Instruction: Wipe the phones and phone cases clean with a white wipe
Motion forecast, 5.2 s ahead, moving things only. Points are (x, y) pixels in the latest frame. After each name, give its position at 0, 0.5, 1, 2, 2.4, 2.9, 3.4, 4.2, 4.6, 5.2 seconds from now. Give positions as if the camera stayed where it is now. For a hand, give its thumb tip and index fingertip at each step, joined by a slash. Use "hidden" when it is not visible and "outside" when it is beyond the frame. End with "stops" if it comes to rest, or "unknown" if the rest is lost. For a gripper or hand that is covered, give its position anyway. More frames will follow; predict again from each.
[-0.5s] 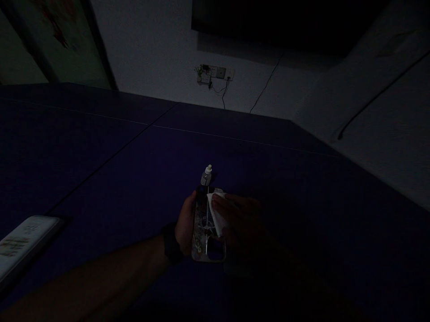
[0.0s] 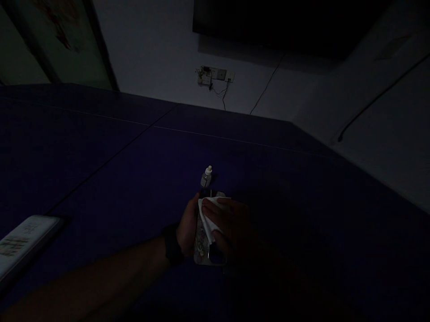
patterned phone case: (208, 231) (211, 231) (210, 232) (212, 232) (210, 222) (189, 197) (180, 224) (186, 222) (199, 220) (183, 218)
white wipe: (210, 216) (208, 224) (221, 205) (222, 206) (243, 192) (242, 192) (241, 194) (238, 210) stops
left hand: (202, 193)/(217, 207) (205, 195)/(216, 208) (207, 194)/(230, 204) (207, 194)/(229, 206) (194, 187)/(224, 201) (185, 201)/(162, 173) (191, 240)/(162, 220) (202, 246)/(163, 231) (213, 239)/(181, 224) (194, 242)/(173, 221)
right hand: (216, 231)/(203, 209) (217, 232)/(202, 225) (229, 217)/(215, 203) (230, 218)/(215, 211) (253, 194)/(242, 191) (250, 193)/(241, 191) (249, 195)/(240, 193) (244, 199)/(237, 197) (241, 206)/(235, 207) (235, 209)/(233, 210)

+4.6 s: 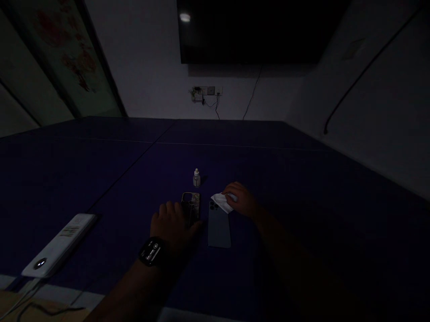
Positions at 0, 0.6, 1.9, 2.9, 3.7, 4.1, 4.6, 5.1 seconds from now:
patterned phone case: (190, 207) (179, 208) (176, 203) stops
blue smartphone: (219, 223) (219, 223) (204, 210) (209, 222) (208, 226) (208, 226) (208, 222) (207, 222)
white wipe: (222, 201) (222, 201) (229, 196) (216, 194) (208, 204) (208, 203) (217, 198) (211, 200)
left hand: (200, 219)/(178, 213) (187, 223)/(172, 212) (205, 193)/(214, 189) (201, 200)/(217, 202) (197, 198)/(215, 200) (197, 201)/(214, 201) (196, 199)/(214, 200) (196, 201)/(210, 197)
right hand: (225, 197)/(221, 198) (221, 200)/(220, 201) (229, 196)/(226, 193) (221, 195)/(215, 192) (215, 216)/(199, 205) (215, 216)/(199, 205) (226, 206)/(213, 201) (219, 212)/(206, 206)

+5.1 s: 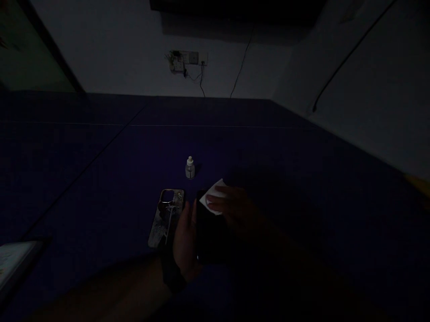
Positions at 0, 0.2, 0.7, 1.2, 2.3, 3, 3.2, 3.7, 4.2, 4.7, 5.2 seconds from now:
white wipe: (213, 197) (221, 193) (216, 192) (217, 200) (225, 203) (222, 203) (222, 205) (219, 201) (219, 206) (222, 196) (218, 208)
left hand: (194, 200)/(210, 192) (195, 200)/(210, 192) (195, 199)/(211, 192) (195, 200)/(210, 193) (199, 200)/(214, 194) (200, 200)/(216, 196) (201, 200)/(217, 195) (199, 200)/(218, 196) (199, 200)/(216, 193) stops
right hand: (225, 212)/(208, 207) (231, 208)/(214, 201) (228, 209)/(211, 197) (227, 215)/(211, 205) (221, 206)/(218, 194) (217, 198)/(213, 192) (215, 203)/(215, 190) (211, 209)/(215, 187) (214, 209)/(209, 203) (215, 205)/(213, 196) (212, 212)/(209, 204)

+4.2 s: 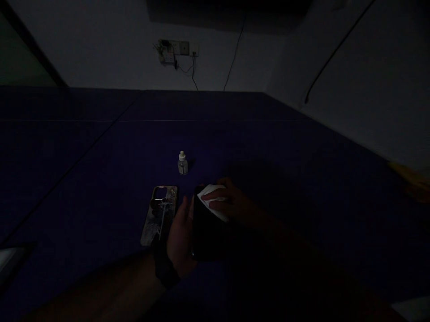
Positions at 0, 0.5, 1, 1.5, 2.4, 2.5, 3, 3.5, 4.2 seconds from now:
white wipe: (213, 200) (215, 190) (212, 202) (217, 191) (215, 192) (210, 196) (215, 195) (219, 196) (215, 195)

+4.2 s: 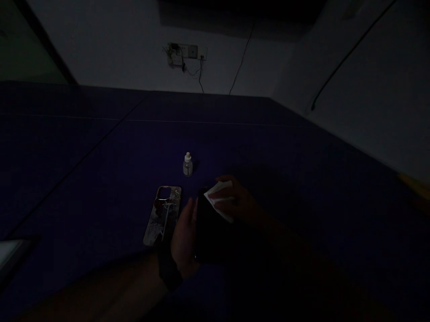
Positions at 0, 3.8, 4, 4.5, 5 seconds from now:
right hand: (212, 209)/(209, 201) (213, 200)/(218, 172) (212, 206)/(215, 175) (210, 205)/(213, 177) (204, 204)/(205, 174)

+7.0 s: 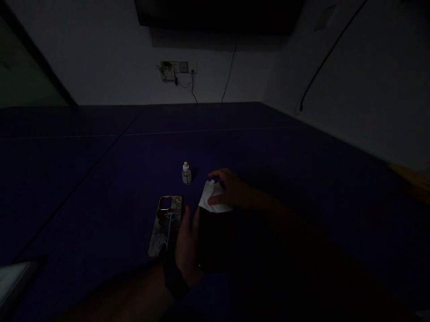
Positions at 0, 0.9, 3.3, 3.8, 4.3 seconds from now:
white wipe: (214, 198) (212, 199) (214, 202) (212, 209) (221, 220)
right hand: (204, 205)/(205, 179) (202, 211)/(202, 180) (208, 213)/(204, 180) (208, 222)/(198, 186) (216, 231)/(199, 192)

